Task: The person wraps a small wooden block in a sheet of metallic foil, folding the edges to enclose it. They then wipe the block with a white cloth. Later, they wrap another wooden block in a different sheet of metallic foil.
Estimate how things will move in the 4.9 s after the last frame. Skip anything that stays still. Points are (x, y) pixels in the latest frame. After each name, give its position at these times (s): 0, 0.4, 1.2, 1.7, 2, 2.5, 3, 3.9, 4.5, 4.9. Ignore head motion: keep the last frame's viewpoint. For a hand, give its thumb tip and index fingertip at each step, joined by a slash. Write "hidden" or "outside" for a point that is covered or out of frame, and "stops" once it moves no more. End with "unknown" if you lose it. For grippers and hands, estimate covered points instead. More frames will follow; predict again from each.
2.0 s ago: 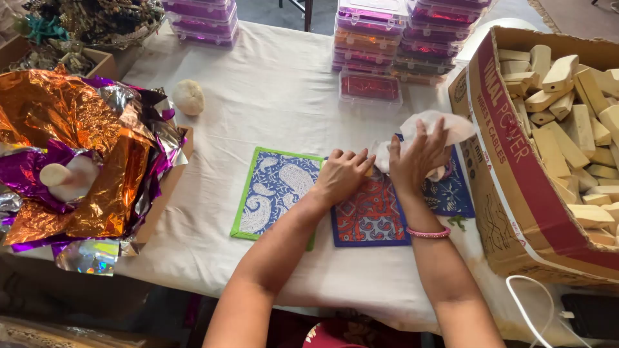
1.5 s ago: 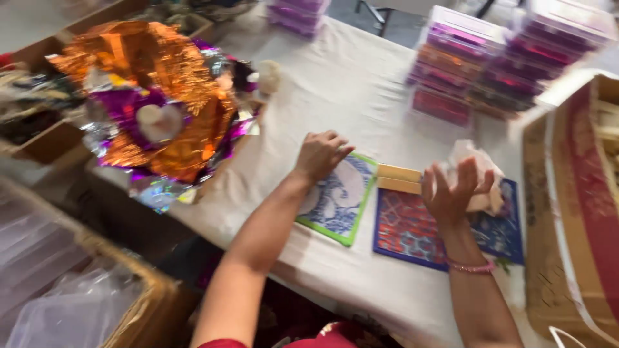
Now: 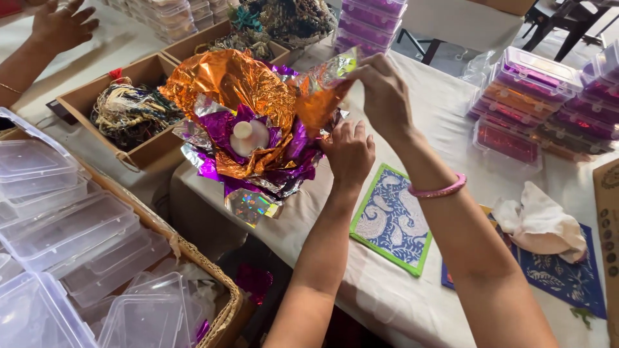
orange and silver foil sheet: (322, 92) (402, 101) (410, 198) (412, 213) (410, 210) (418, 214) (411, 218) (407, 216) (445, 196) (425, 196)
purple foil sheet: (302, 143) (334, 115) (312, 115) (320, 149) (321, 152) (358, 174) (362, 172) (189, 90) (225, 91) (234, 87)
left hand: (370, 135)/(360, 122) (400, 151)/(400, 139) (334, 136)/(331, 130) (345, 171)/(341, 162) (333, 163)/(337, 147) (370, 198)/(353, 149) (354, 175)/(360, 145) (239, 112)/(232, 113) (273, 134)/(266, 127) (273, 130)/(262, 125)
right hand: (362, 76)/(350, 74) (441, 101)/(438, 99) (461, 216)/(462, 209) (455, 221)/(456, 212) (457, 221)/(457, 212) (457, 222)/(457, 213) (457, 227)/(459, 214) (455, 222)/(459, 213) (391, 160)/(392, 137) (363, 187)/(379, 162)

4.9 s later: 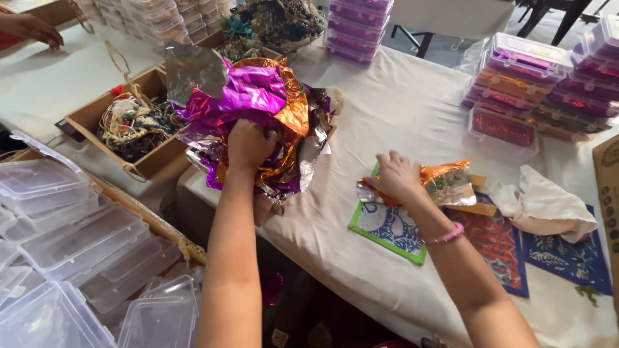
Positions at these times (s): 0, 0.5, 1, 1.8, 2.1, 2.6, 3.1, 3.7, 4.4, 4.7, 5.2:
orange and silver foil sheet: (426, 185) (346, 112) (332, 122) (329, 110) (335, 114) (328, 110) (432, 190) (445, 160) (423, 181) (425, 188) (439, 182)
purple foil sheet: (235, 92) (262, 101) (236, 87) (242, 108) (238, 121) (237, 124) (247, 131) stops
small wooden block: (476, 208) (476, 208) (476, 208) (476, 208) (476, 208) (476, 208) (476, 208) (463, 206) (471, 190) (475, 158) (478, 173)
round stone paperweight with knob: hidden hidden hidden (266, 127) (269, 131) (268, 140) stops
left hand: (274, 131)/(264, 127) (287, 127)/(287, 128) (227, 113)/(222, 119) (263, 146)/(255, 137) (259, 156)/(254, 150) (249, 145)/(252, 135) (456, 217)/(471, 158) (432, 152)/(435, 140) (426, 158)/(419, 142) (433, 154)/(425, 153) (458, 175)/(448, 152)
right hand: (365, 180)/(379, 155) (301, 151)/(298, 136) (256, 144)/(262, 132) (273, 126)/(267, 109) (266, 125)/(273, 117) (276, 137)/(268, 127) (483, 143)/(453, 136) (478, 208)/(481, 190) (477, 201)/(481, 181) (482, 156)/(488, 149) (469, 193)/(468, 164)

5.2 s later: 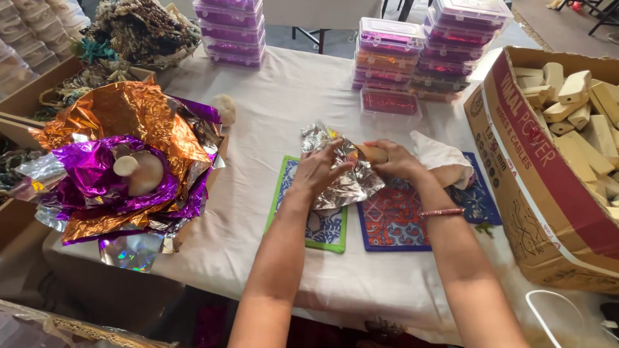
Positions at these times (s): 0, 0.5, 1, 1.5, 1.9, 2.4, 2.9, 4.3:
orange and silver foil sheet: (340, 169) (334, 153) (336, 158) (336, 158) (339, 159) (340, 153) (339, 153) (339, 158)
small wooden block: (372, 152) (345, 155) (340, 170) (343, 171) (352, 169) (351, 166) (350, 167) hidden
small wooden block: (370, 159) (341, 162) (341, 176) hidden hidden hidden hidden hidden
left hand: (351, 159)/(340, 139) (350, 198)/(340, 157) (342, 189)/(338, 162) (344, 185)/(342, 162) (347, 175)/(341, 162) (334, 185)/(338, 170) (337, 178)/(338, 167) (332, 163)/(326, 166)
right hand: (369, 172)/(363, 146) (351, 166)/(355, 142) (342, 184)/(339, 149) (345, 187)/(355, 181) (356, 199)/(352, 194) (361, 167)/(367, 158) (354, 173)/(359, 160) (366, 161)/(370, 147)

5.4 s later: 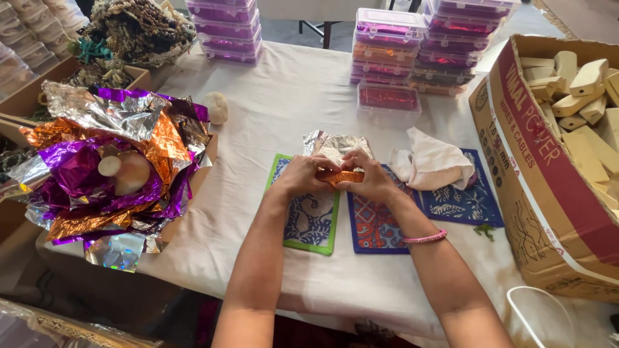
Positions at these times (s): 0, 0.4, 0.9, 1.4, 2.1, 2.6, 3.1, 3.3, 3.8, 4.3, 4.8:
orange and silver foil sheet: (339, 158) (344, 160) (340, 160) (339, 164) (339, 168) (343, 173) (341, 173) (339, 174) (339, 171) (335, 167) (340, 164)
left hand: (334, 190)/(337, 167) (333, 188)/(337, 166) (332, 186)/(337, 168) (332, 172)/(333, 170) (327, 166)/(327, 168) (327, 166)/(329, 165) (330, 169)/(323, 143) (332, 169)/(307, 130) (329, 172)/(327, 166) (325, 168)/(327, 160) (342, 181)/(340, 150)
right hand: (339, 184)/(344, 156) (362, 153)/(370, 144) (343, 186)/(347, 172) (343, 179)/(347, 169) (343, 182)/(348, 166) (362, 152)/(372, 149) (348, 176)/(356, 164) (349, 173)/(358, 159) (357, 167)/(360, 160) (348, 177)/(347, 159) (351, 172)/(347, 155)

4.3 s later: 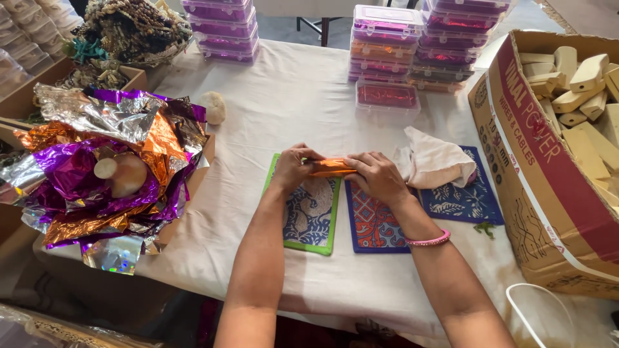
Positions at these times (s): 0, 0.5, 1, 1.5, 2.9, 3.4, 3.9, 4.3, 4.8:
orange and silver foil sheet: (334, 167) (339, 164) (346, 163) (355, 132) (370, 99) (377, 100) (379, 105) (380, 107) (412, 108)
left hand: (324, 168)/(326, 161) (341, 182)/(339, 150) (335, 168)/(337, 158) (343, 159)/(336, 139) (341, 163)/(334, 153) (341, 162)/(334, 153) (342, 161)/(333, 155) stops
right hand: (347, 177)/(346, 159) (350, 172)/(346, 155) (345, 173)/(361, 153) (370, 140)/(375, 130) (385, 110)/(383, 88) (393, 101)/(390, 93) (388, 102)/(388, 97) (390, 103)/(401, 100) (359, 101)/(370, 99)

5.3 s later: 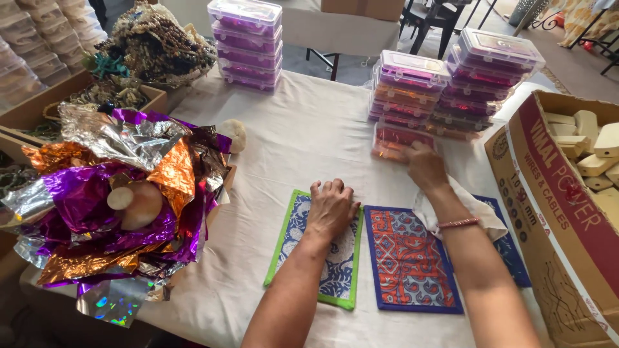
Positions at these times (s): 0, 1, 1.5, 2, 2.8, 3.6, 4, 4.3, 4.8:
clear plastic box with hinged lid: (404, 145) (415, 57) (416, 49) (413, 53) stops
handful of wooden blocks: hidden hidden hidden hidden (591, 222) (591, 222) (593, 213) (594, 211) outside
left hand: (358, 203)/(348, 194) (357, 201)/(346, 194) (355, 200)/(345, 193) (347, 203)/(338, 196) (345, 208)/(339, 199) (344, 208)/(339, 198) (343, 209)/(339, 197) (344, 209)/(340, 197) (370, 206)/(368, 191)
right hand: (408, 154)/(404, 153) (424, 66)/(421, 58) (429, 71)/(426, 49) (567, 77)/(598, 83) (610, 208)/outside (570, 202)/outside (583, 220)/outside (590, 225)/(601, 185) (590, 153)/outside

